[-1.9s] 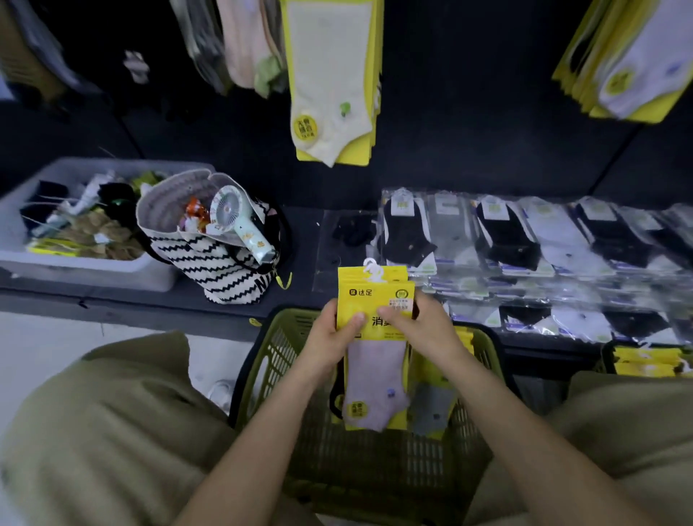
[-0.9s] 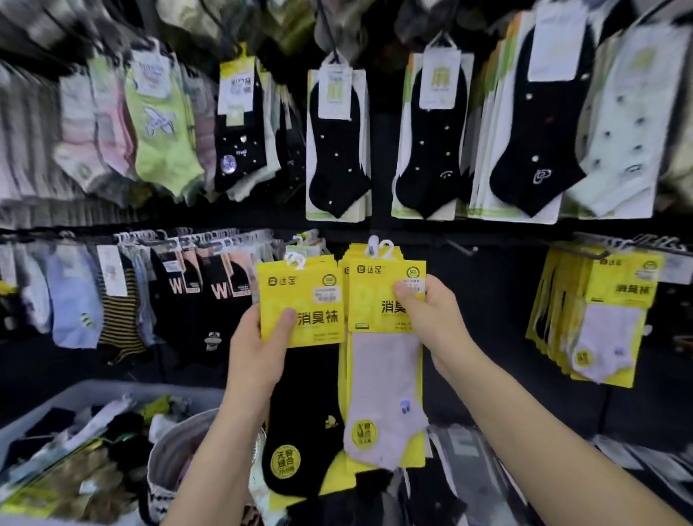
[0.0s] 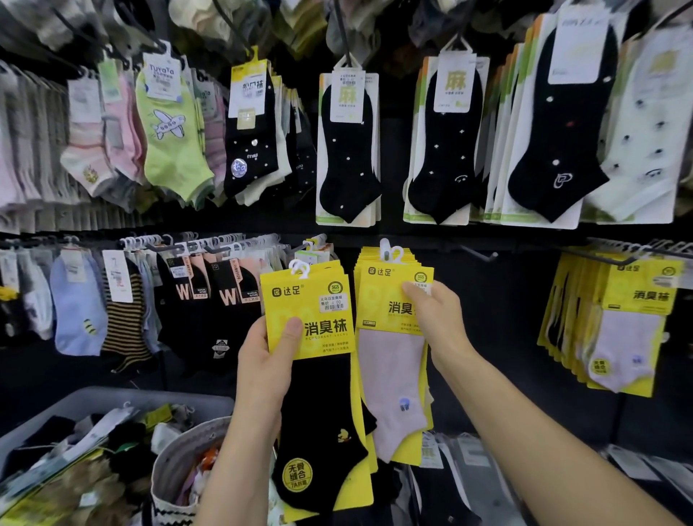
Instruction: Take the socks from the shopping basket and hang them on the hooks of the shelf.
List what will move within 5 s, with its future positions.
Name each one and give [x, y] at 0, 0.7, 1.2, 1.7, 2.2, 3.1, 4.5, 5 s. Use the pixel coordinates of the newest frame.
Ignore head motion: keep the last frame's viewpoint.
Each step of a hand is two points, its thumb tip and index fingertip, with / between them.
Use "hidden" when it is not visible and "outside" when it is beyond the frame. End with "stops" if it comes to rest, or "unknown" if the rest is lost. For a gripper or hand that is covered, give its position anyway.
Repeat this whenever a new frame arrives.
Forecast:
lilac socks on yellow card: [393, 358] [412, 380] hidden hidden hidden hidden hidden hidden
black socks on yellow card: [316, 390] [355, 402] [398, 372] [384, 355] [413, 373] hidden hidden hidden
black socks on yellow card: hidden hidden [336, 385] [311, 380] [357, 388] [379, 361] hidden hidden
cream socks on yellow card: hidden hidden hidden hidden hidden [334, 377] [385, 365] [390, 358]
left hand: [296, 318]/[297, 310] [348, 331]/[345, 323] [310, 324]/[319, 311] [282, 316]/[296, 314] [339, 323]/[345, 313] [329, 327]/[330, 312] [360, 318]/[350, 303] [387, 329]/[376, 301]
right hand: [405, 284]/[400, 289] [381, 305]/[396, 311] [413, 274]/[415, 281] [397, 275]/[401, 283] [381, 296]/[390, 303] [392, 247]/[394, 246] [390, 244]/[388, 252] [389, 338]/[403, 303]

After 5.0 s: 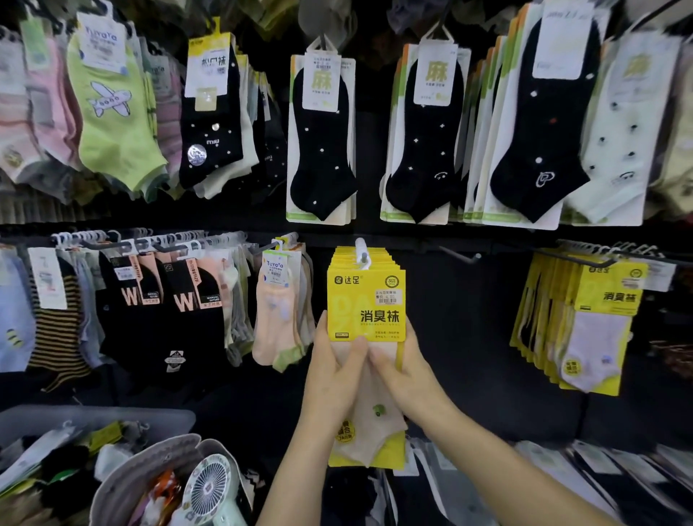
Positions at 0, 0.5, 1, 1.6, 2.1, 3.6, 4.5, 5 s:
cream socks on yellow card: [366, 367] [362, 363] [358, 368] [357, 354] stops
grey socks on yellow card: hidden hidden hidden hidden outside outside outside [418, 449]
lilac socks on yellow card: hidden hidden hidden hidden hidden hidden outside [349, 460]
left hand: [365, 337]/[352, 306] [328, 336]/[353, 342] [333, 261]/[365, 276] [345, 301]/[350, 287] outside outside outside [386, 375]/[379, 355]
right hand: [367, 346]/[381, 307] [355, 373]/[375, 332] [354, 295]/[370, 268] [368, 317]/[379, 279] outside outside outside [420, 331]/[421, 336]

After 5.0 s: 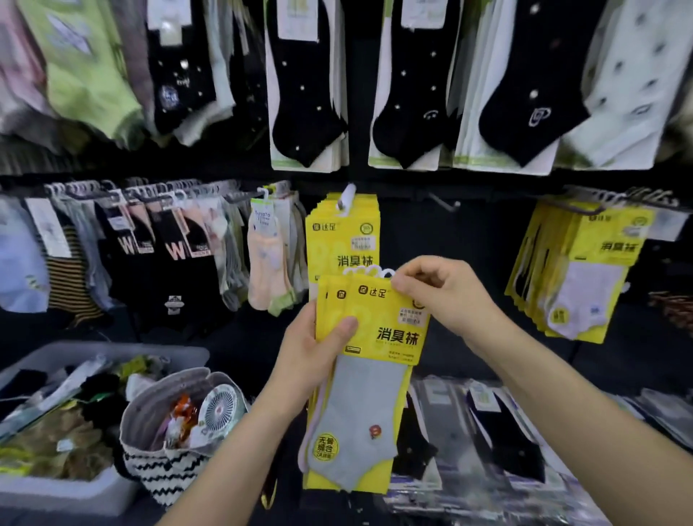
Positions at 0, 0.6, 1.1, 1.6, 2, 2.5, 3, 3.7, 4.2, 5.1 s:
grey socks on yellow card: [368, 383] [344, 299] [332, 294] hidden hidden hidden hidden hidden hidden hidden
lilac socks on yellow card: [318, 390] [272, 324] [267, 333] [318, 352] [315, 346] [340, 325] [335, 306] [324, 231] hidden hidden
lilac socks on yellow card: hidden hidden hidden [266, 265] [262, 261] [239, 333] [242, 347] [310, 347] [336, 307] hidden
cream socks on yellow card: hidden hidden hidden hidden hidden hidden hidden [280, 267] [210, 347] [336, 321]
left hand: [354, 319]/[351, 301] [248, 254]/[258, 249] [243, 254]/[258, 251] [278, 273]/[289, 270] [274, 266]/[283, 260] [212, 257]/[222, 255] [237, 261]/[237, 269] [272, 274]/[287, 285] [178, 254]/[187, 262] [311, 279]/[306, 268]
right hand: [391, 279]/[391, 283] [353, 199]/[351, 210] [346, 201]/[352, 201] [325, 248]/[335, 238] [331, 234]/[332, 236] [348, 210]/[349, 216] [333, 215]/[347, 204] [339, 214]/[341, 225] [341, 197]/[348, 212] [347, 190]/[352, 209]

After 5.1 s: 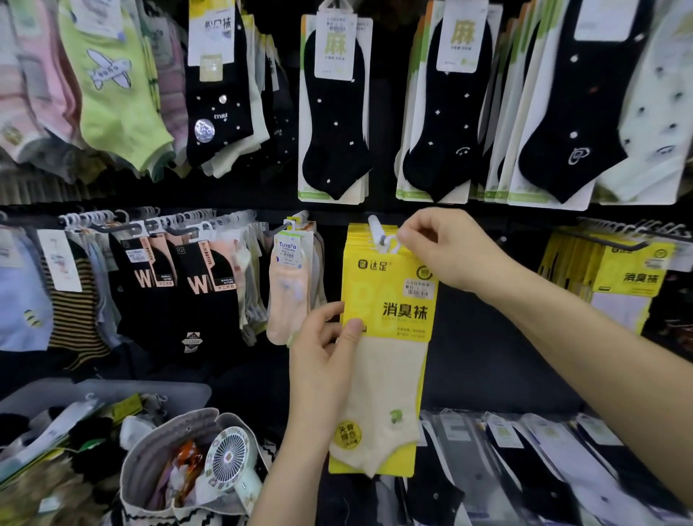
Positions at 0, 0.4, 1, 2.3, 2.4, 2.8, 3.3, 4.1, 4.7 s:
cream socks on yellow card: [381, 361] [382, 349] [377, 349] [367, 324] stops
cream socks on yellow card: hidden hidden hidden outside outside outside outside outside [436, 461]
pale pink socks on yellow card: hidden hidden hidden hidden hidden hidden hidden outside [374, 459]
left hand: [356, 317]/[352, 306] [351, 325]/[343, 291] [362, 319]/[346, 279] outside outside outside outside [444, 495]/[431, 468] [392, 363]/[391, 352]
right hand: [394, 225]/[397, 245] [390, 222]/[392, 240] [388, 267]/[396, 240] outside outside outside outside [472, 473]/[487, 465] [436, 318]/[440, 325]

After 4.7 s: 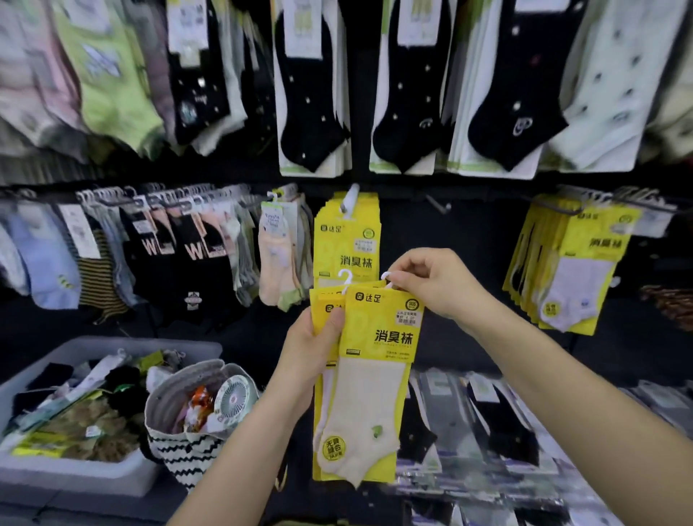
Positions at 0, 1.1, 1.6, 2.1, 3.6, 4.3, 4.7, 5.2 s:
cream socks on yellow card: [370, 385] [357, 308] hidden hidden hidden hidden hidden hidden
pale pink socks on yellow card: [326, 385] [301, 341] [339, 300] [331, 317] hidden hidden hidden hidden
white socks on yellow card: hidden [275, 256] [282, 331] [264, 340] [337, 323] [346, 310] stops
left hand: [344, 311]/[348, 304] [299, 256]/[294, 250] [260, 255]/[272, 261] [244, 261]/[252, 267] [325, 237]/[320, 214] [334, 247]/[330, 229] [313, 301]/[336, 310] [298, 277]/[326, 284]
right hand: [386, 275]/[387, 280] [333, 246]/[337, 249] [367, 203]/[362, 205] [362, 207]/[359, 215] [350, 206]/[357, 221] [343, 280]/[361, 242] [339, 343]/[360, 313] [345, 326]/[370, 290]

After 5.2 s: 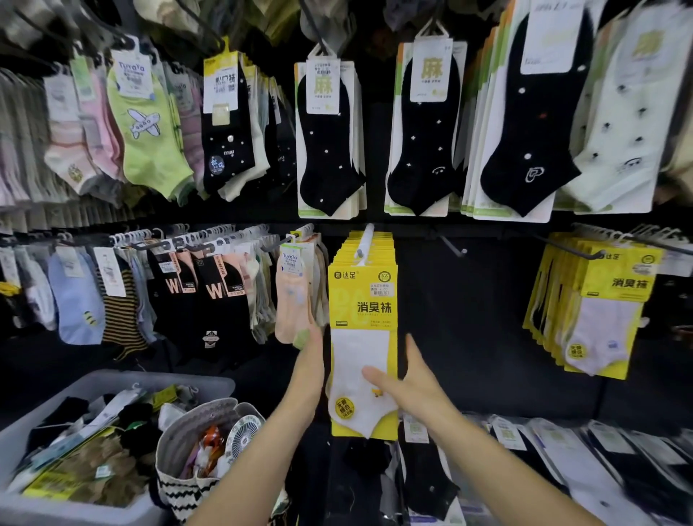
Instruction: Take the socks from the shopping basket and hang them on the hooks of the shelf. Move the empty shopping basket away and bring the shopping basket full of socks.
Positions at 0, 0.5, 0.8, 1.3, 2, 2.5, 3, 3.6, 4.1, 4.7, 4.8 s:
white socks on yellow card: [364, 350] [364, 350] [361, 352] [363, 351] [364, 434] stops
left hand: [315, 320]/[342, 327] [316, 330]/[353, 343] [313, 316]/[350, 327] [333, 264]/[351, 276] outside outside outside outside outside outside outside
right hand: [363, 372]/[387, 334] [360, 412]/[376, 362] [364, 368]/[381, 340] [392, 263]/[373, 271] outside outside outside outside outside outside outside

